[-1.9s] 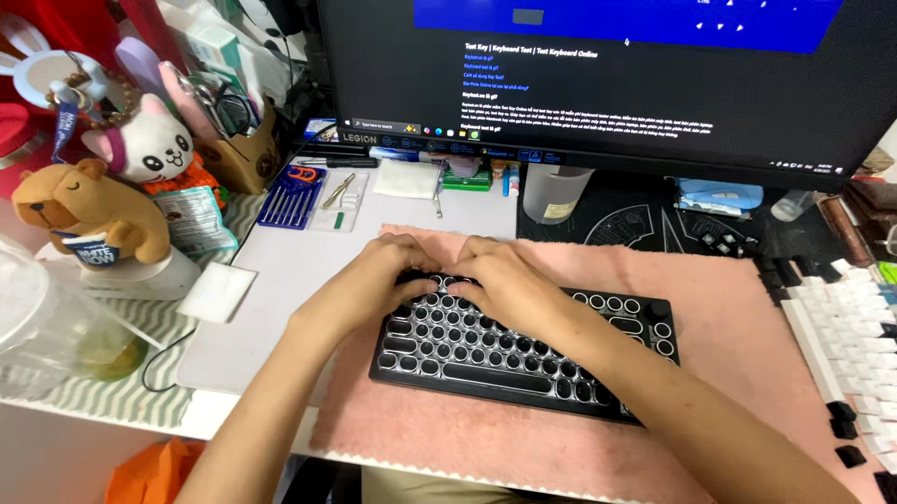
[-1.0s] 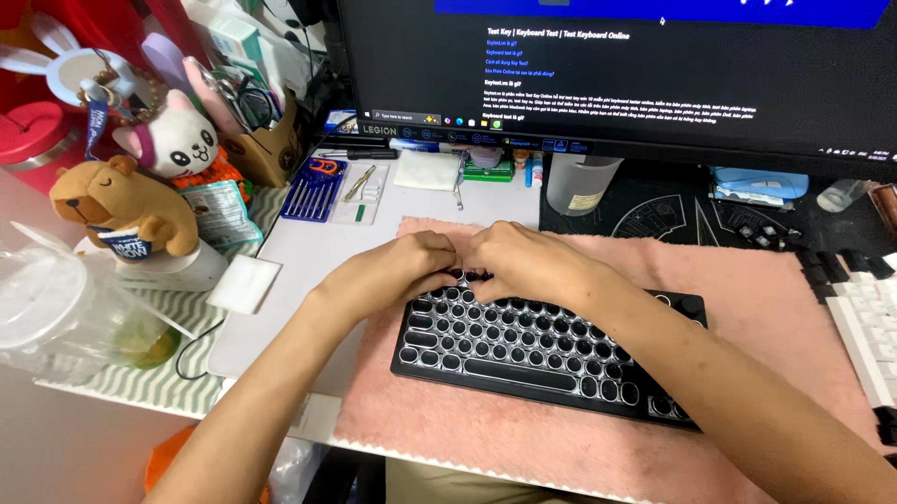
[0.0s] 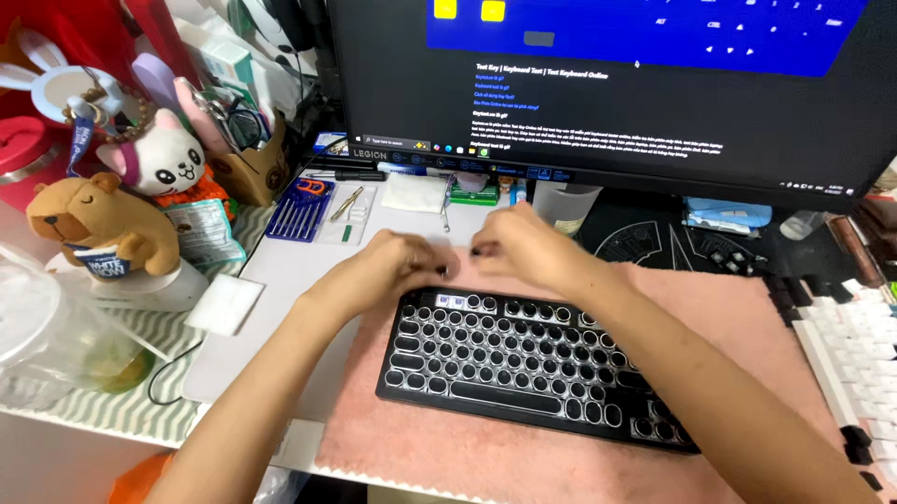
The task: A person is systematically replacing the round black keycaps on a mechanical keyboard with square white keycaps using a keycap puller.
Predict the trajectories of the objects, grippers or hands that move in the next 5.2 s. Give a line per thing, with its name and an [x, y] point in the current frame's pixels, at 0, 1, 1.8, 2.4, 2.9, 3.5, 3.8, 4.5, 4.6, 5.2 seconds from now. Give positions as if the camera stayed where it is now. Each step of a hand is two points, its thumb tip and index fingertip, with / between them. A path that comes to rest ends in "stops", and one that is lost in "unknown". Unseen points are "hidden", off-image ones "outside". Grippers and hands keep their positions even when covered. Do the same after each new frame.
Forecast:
white keycap puller: [446, 206] [447, 205] [407, 244] [550, 320] [578, 327] [606, 336] [606, 350] [608, 372] [607, 384] [600, 398]
round black keycap: [442, 269] [467, 235] stops
left hand: [446, 282]/[439, 280] [447, 236]/[446, 219] [359, 250]/[367, 265] [481, 312]/[495, 328] [511, 317]/[525, 350] [552, 351]/[551, 338] [540, 343]/[549, 335] [561, 379]/[566, 352] [576, 407]/[580, 379] [571, 418]/[575, 417]
right hand: [476, 269]/[484, 263] [489, 254]/[485, 249] [510, 275]/[499, 245] [583, 352]/[573, 319] [627, 343]/[614, 331] [652, 358]/[643, 341] [656, 371]/[648, 355] [639, 372]/[630, 368] [632, 376]/[618, 369] [608, 382]/[604, 323]

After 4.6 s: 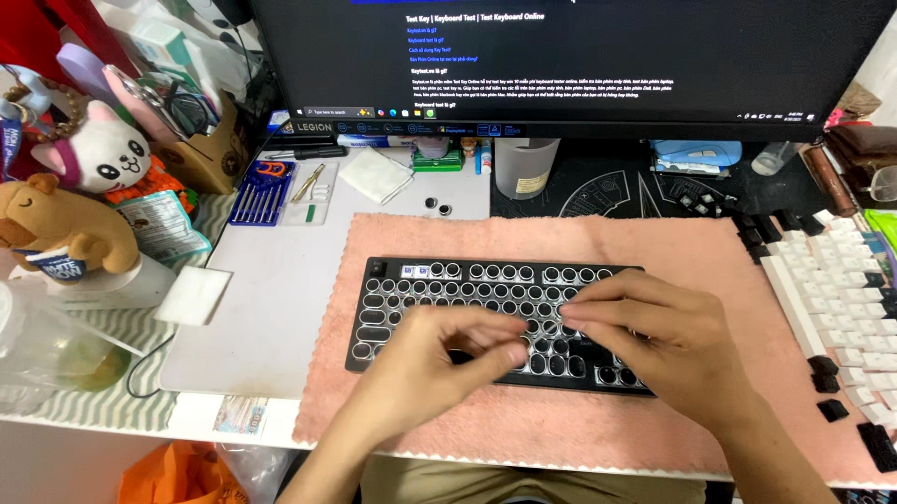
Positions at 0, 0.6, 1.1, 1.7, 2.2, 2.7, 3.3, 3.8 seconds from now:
white keycap puller: [548, 330] [543, 345] [439, 293] [318, 269] [311, 270] stops
round black keycap: [437, 269] [437, 269] [437, 269] [437, 269] [437, 269] [438, 267] [439, 266] [474, 187]
round black keycap: [454, 269] [454, 269] [454, 269] [454, 269] [454, 269] hidden hidden [482, 191]
left hand: [525, 357]/[532, 330] [522, 368]/[529, 367] [417, 330]/[443, 317] [309, 281]/[308, 277] [299, 277]/[298, 276] [417, 301]/[421, 276] [437, 303]/[425, 268] [429, 258]/[429, 251]
right hand: [580, 322]/[565, 316] [560, 329]/[556, 272] [585, 299]/[578, 257] [577, 294]/[570, 284] [573, 292]/[563, 290] [443, 268]/[431, 251] [445, 272]/[455, 271] [476, 194]/[489, 194]

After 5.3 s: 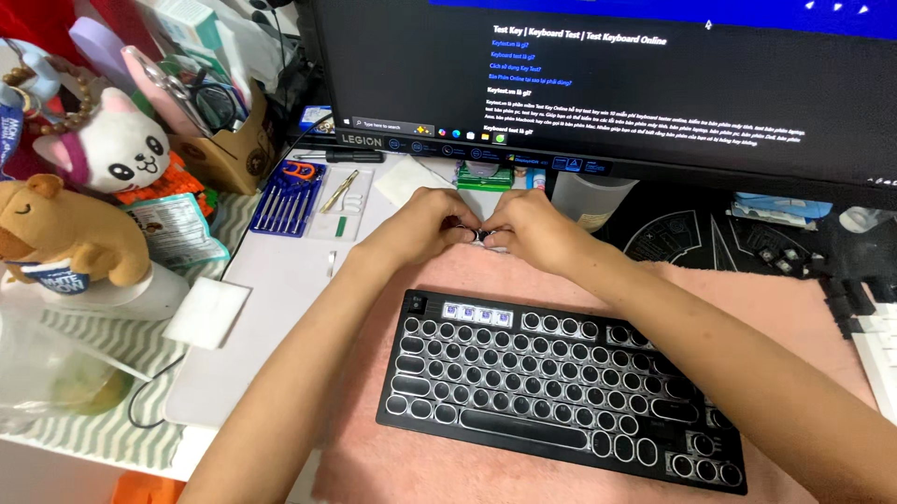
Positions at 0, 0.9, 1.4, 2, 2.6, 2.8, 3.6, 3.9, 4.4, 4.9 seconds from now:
translucent plastic cup: [589, 202] [589, 202] [589, 202] [589, 202] [546, 223] [471, 227] [216, 326] stops
round black keycap: [465, 232] [465, 232] [465, 232] [465, 232] [465, 232] [465, 232] [465, 232] [465, 232] [486, 224] [502, 219]
round black keycap: [484, 234] [484, 234] [484, 234] [484, 234] hidden hidden hidden [468, 215] hidden hidden
round black keycap: [482, 235] [478, 215] [480, 216] [480, 216] hidden hidden hidden [476, 216] hidden hidden
left hand: [475, 240]/[480, 228] [464, 211]/[471, 199] [459, 211]/[467, 201] [433, 260]/[431, 253] [498, 270]/[463, 205] [493, 275]/[444, 194] [238, 381]/[70, 361] [422, 258]/[425, 241] [471, 214]/[482, 210] [506, 233]/[511, 216]
right hand: [486, 244]/[484, 238] [483, 218]/[479, 214] [490, 217]/[488, 220] [612, 267]/[648, 223] [518, 242]/[557, 195] [444, 242]/[474, 200] [458, 216]/[470, 202] [467, 226]/[460, 207] [476, 228]/[476, 216] [553, 234]/[547, 220]

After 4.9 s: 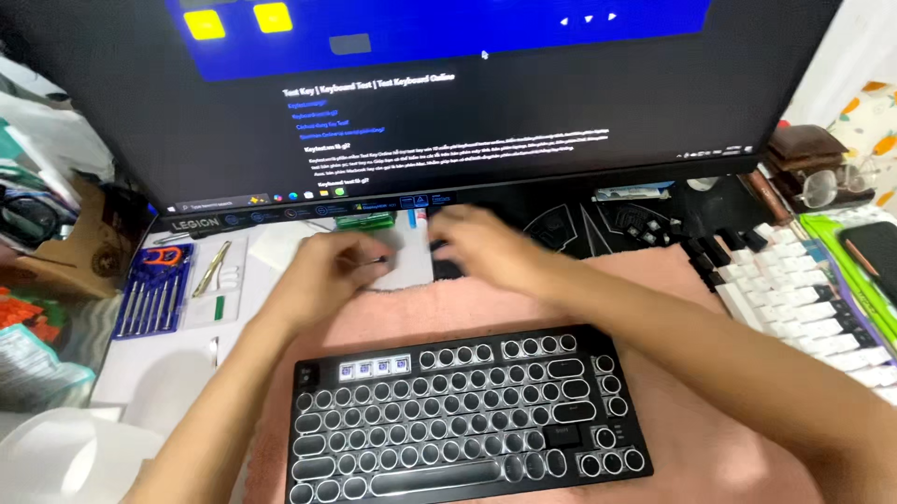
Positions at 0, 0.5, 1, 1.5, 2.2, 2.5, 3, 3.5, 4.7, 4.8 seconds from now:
round black keycap: [428, 358] [428, 358] [428, 358] [428, 358] [427, 367] [439, 308] [480, 261] hidden hidden hidden
round black keycap: [446, 356] [446, 356] [446, 356] [448, 342] [450, 324] [451, 316] [491, 256] hidden hidden hidden
left hand: [387, 273]/[389, 255] [468, 196]/[465, 194] [450, 219]/[453, 213] [331, 412]/[341, 380] [462, 475]/[393, 383] [461, 472]/[390, 381] [462, 464]/[390, 376] [466, 461]/[398, 369] stops
right hand: [436, 261]/[428, 248] [499, 206]/[491, 202] [496, 214]/[495, 210] [433, 379]/[415, 356] [473, 358]/[457, 351] [455, 321]/[472, 324] [482, 269]/[470, 257] [462, 242]/[453, 232] [504, 203]/[516, 167] [523, 206]/[502, 192]

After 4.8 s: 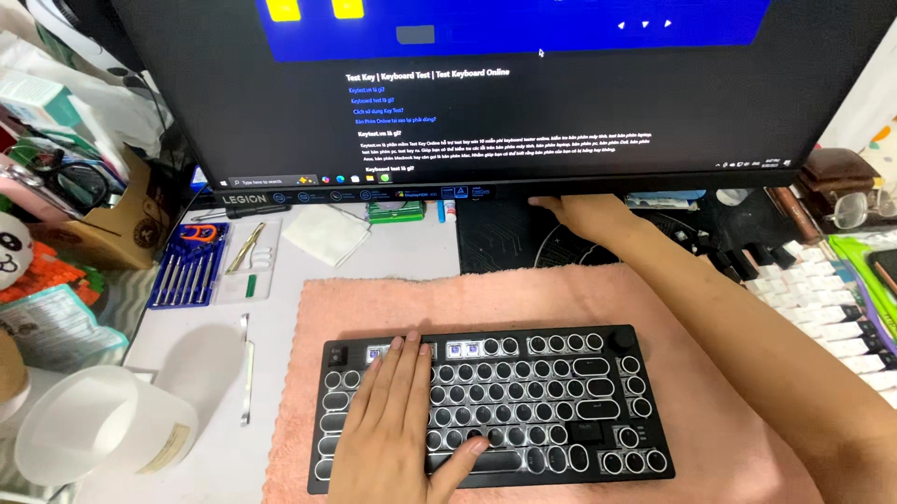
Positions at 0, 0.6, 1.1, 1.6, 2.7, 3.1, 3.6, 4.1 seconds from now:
left hand: [486, 437]/[426, 349] [488, 440]/[429, 348] [518, 475]/[452, 361] [528, 480]/[458, 360] [536, 482]/[455, 353] [534, 482]/[456, 351] [533, 481]/[462, 353] [526, 482]/[459, 354]
right hand: [550, 207]/[528, 193] [538, 206]/[555, 219] [485, 331]/[480, 337] [511, 358]/[488, 347] [568, 197]/[583, 187] [548, 200]/[557, 167] [551, 356]/[525, 335] [549, 330]/[557, 354]

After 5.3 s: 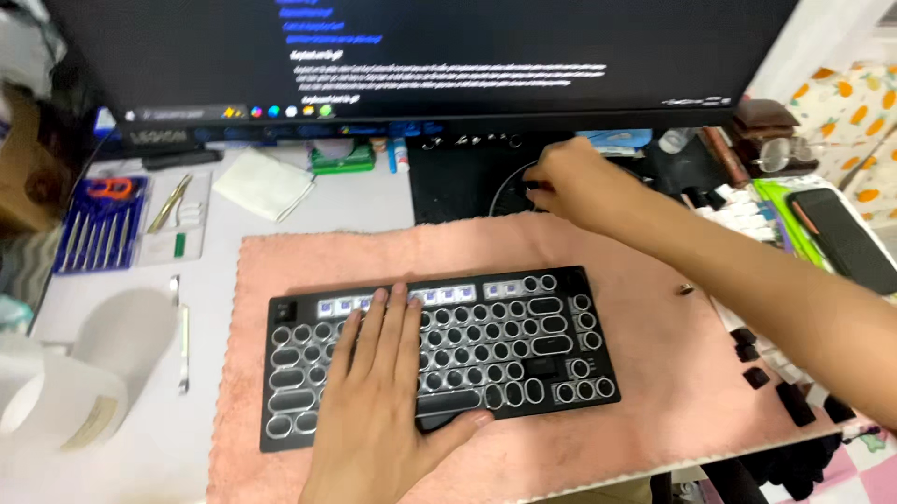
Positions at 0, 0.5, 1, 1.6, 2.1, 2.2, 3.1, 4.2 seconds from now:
round black keycap: [685, 290] [703, 293] [717, 295] [704, 292] [564, 163] [557, 153] hidden hidden
left hand: [492, 413]/[414, 299] [492, 412]/[417, 296] [489, 424]/[437, 312] [483, 432]/[451, 344] [511, 415]/[493, 344] [496, 414]/[479, 348] [541, 417]/[492, 293] [546, 420]/[495, 298]
right hand: [532, 192]/[536, 190] [548, 202]/[540, 181] [698, 312]/[687, 290] [719, 302]/[683, 300] [546, 176]/[540, 169] [538, 165]/[538, 166] [551, 294]/[524, 279] [546, 299]/[560, 286]

